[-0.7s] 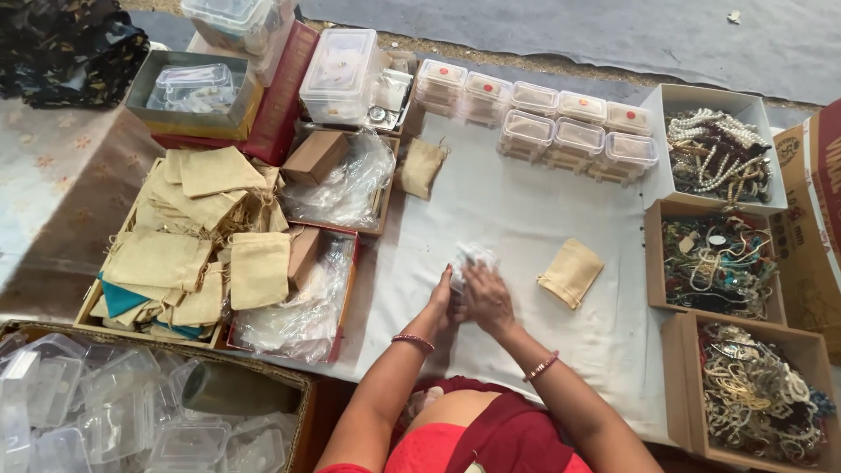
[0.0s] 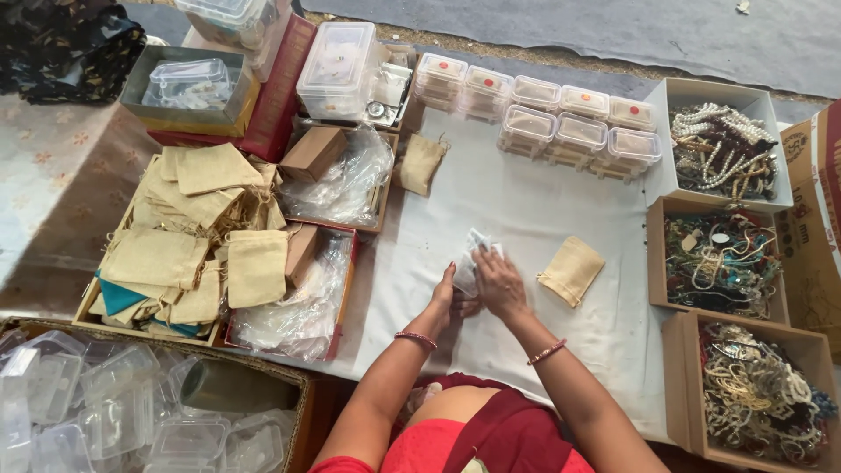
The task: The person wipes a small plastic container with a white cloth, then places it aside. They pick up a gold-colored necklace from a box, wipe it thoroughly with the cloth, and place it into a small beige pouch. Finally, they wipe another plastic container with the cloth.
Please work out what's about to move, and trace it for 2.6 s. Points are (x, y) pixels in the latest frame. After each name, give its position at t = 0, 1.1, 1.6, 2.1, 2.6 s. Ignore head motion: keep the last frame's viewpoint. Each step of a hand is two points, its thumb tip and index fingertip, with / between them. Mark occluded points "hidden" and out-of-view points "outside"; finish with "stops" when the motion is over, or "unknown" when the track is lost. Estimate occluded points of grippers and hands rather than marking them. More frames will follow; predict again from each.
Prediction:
white cloth: (482, 246) (497, 241) (462, 288) (465, 251) (472, 243)
right hand: (472, 271)/(471, 253) (483, 260)/(489, 241) (469, 304)/(468, 286) (466, 274)/(465, 251) (474, 251)/(472, 236)

